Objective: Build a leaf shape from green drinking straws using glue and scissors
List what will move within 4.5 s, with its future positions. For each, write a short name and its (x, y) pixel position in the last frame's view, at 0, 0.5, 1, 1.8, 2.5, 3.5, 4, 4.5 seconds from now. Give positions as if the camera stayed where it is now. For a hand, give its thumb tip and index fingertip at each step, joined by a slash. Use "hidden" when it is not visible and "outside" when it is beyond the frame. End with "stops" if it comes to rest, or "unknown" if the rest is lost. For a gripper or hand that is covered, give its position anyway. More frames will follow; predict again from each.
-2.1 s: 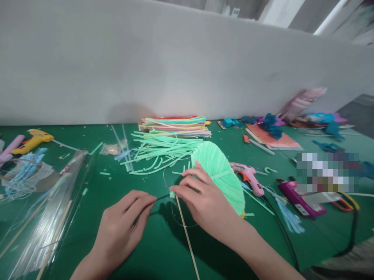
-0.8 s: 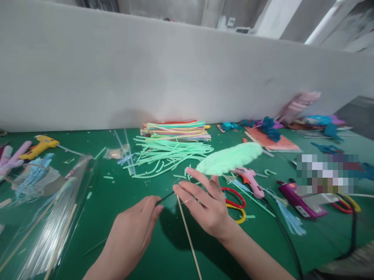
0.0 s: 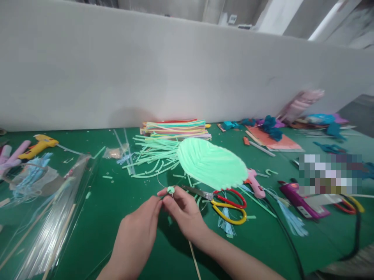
green leaf on a wire stem: (212, 163) (232, 141) (234, 106) (145, 194) (138, 206) (141, 197) (103, 192) (114, 189)
left hand: (157, 204)/(160, 211) (163, 200)/(162, 217) (173, 207)/(177, 219) (111, 173)/(135, 171) (141, 188)/(134, 174) (130, 181)/(133, 178) (104, 184)/(101, 177) (103, 178)/(107, 174)
right hand: (161, 203)/(160, 197) (198, 163)/(193, 169) (212, 151)/(207, 160) (200, 196)/(198, 200) (197, 207)/(194, 215) (197, 204)/(193, 216) (195, 209)/(187, 190) (193, 212)/(185, 224)

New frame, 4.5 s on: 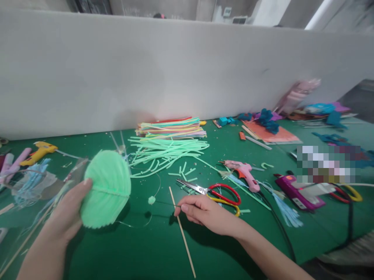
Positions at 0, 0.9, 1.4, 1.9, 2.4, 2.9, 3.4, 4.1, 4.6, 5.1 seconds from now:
green leaf on a wire stem: (106, 190) (123, 167) (138, 168) (158, 184) (164, 194) (164, 191) (161, 199) stops
thin wooden skewer: (182, 231) (182, 231) (181, 215) hidden hidden hidden hidden hidden hidden hidden
left hand: (97, 180)/(102, 176) (115, 186)/(121, 186) (122, 176)/(136, 171) (144, 187)/(150, 186) (142, 186)/(154, 188) (142, 185)/(150, 184) (140, 183)/(151, 182) (172, 215)/(171, 190) (156, 212)/(161, 186) (168, 220)/(172, 191)
right hand: (181, 208)/(176, 220) (164, 242)/(162, 239) (186, 216)/(189, 218) (203, 196)/(203, 198) (185, 185)/(180, 185) (185, 178)/(180, 182) (183, 179)/(174, 184) (190, 193)/(184, 184) (191, 199)/(187, 198) (187, 210)/(183, 201)

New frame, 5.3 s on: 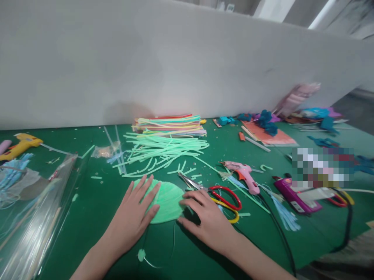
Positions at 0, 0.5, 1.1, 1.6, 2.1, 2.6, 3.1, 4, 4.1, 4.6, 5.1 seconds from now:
green leaf on a wire stem: (158, 201) (158, 201) (158, 201) (158, 201) (111, 199) (152, 200) (147, 195) stops
long green fuzzy straw: hidden hidden (160, 126) (165, 225) (182, 199) (179, 222) (178, 216) (158, 217) (156, 218) (130, 217) (131, 220)
left hand: (158, 209)/(162, 185) (148, 199)/(152, 184) (135, 191)/(138, 179) (124, 187)/(127, 181) (105, 185)/(100, 160) (175, 170)/(170, 173) (138, 229)/(140, 222) (106, 207)/(109, 210) (103, 204)/(104, 204) (64, 205)/(63, 205) (98, 202)/(105, 193)
right hand: (182, 216)/(180, 206) (168, 177)/(167, 177) (168, 134)/(164, 134) (173, 226)/(170, 228) (183, 204)/(177, 196) (188, 218)/(182, 224) (187, 216)/(180, 216) (172, 227)/(183, 237) (167, 227)/(174, 232) (172, 220)/(166, 215) (168, 218)/(163, 217)

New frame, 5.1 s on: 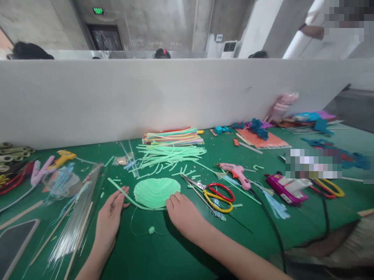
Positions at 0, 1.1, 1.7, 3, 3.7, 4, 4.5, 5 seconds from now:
green leaf on a wire stem: (157, 192) (157, 192) (161, 186) (162, 181) (158, 182) stops
long green fuzzy straw: (146, 208) (134, 205) (166, 202) (160, 201) (160, 205) (159, 203) (156, 204) (150, 206)
left hand: (123, 193)/(126, 189) (132, 196)/(134, 194) (150, 192)/(157, 196) (156, 188)/(153, 185) (160, 190)/(159, 191) (158, 189)/(157, 192) (156, 189)/(155, 191) (139, 185)/(141, 190)
right hand: (174, 208)/(170, 208) (160, 209)/(160, 211) (175, 177)/(170, 178) (161, 191)/(156, 190) (161, 194)/(156, 180) (171, 183)/(165, 179) (165, 195)/(163, 193) (164, 199)/(163, 200)

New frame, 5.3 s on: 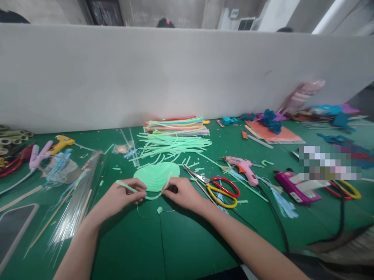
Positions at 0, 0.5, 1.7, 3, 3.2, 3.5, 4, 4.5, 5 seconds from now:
long green fuzzy straw: (149, 198) (154, 187) (147, 186) (149, 187) (148, 189) (144, 188) (147, 186) stops
left hand: (147, 192)/(146, 191) (146, 176)/(145, 176) (145, 186)/(143, 188) (140, 182)/(139, 178) (141, 182)/(140, 180) (134, 184)/(134, 185) (136, 181)/(133, 183) stops
right hand: (164, 192)/(164, 193) (168, 182)/(165, 181) (172, 184)/(169, 184) (179, 180)/(173, 184) stops

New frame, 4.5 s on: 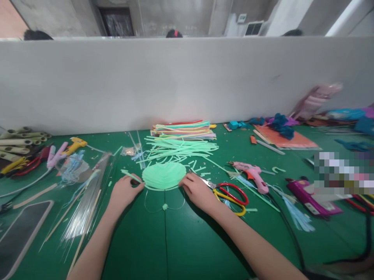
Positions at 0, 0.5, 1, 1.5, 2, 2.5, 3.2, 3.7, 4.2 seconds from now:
long green fuzzy straw: (154, 190) (155, 190) (157, 190) (161, 186) (162, 184) (163, 186) (165, 188) (168, 189) (163, 187)
left hand: (143, 182)/(140, 184) (144, 183)/(140, 183) (144, 181)/(142, 182) (151, 178)/(148, 175) (157, 179)/(157, 176) stops
right hand: (184, 184)/(179, 187) (184, 184)/(179, 186) (186, 181)/(183, 185) (176, 177)/(173, 176) (166, 179)/(162, 171) (173, 180)/(171, 165) (176, 189)/(174, 189) (179, 193)/(179, 184) (171, 186)/(168, 186)

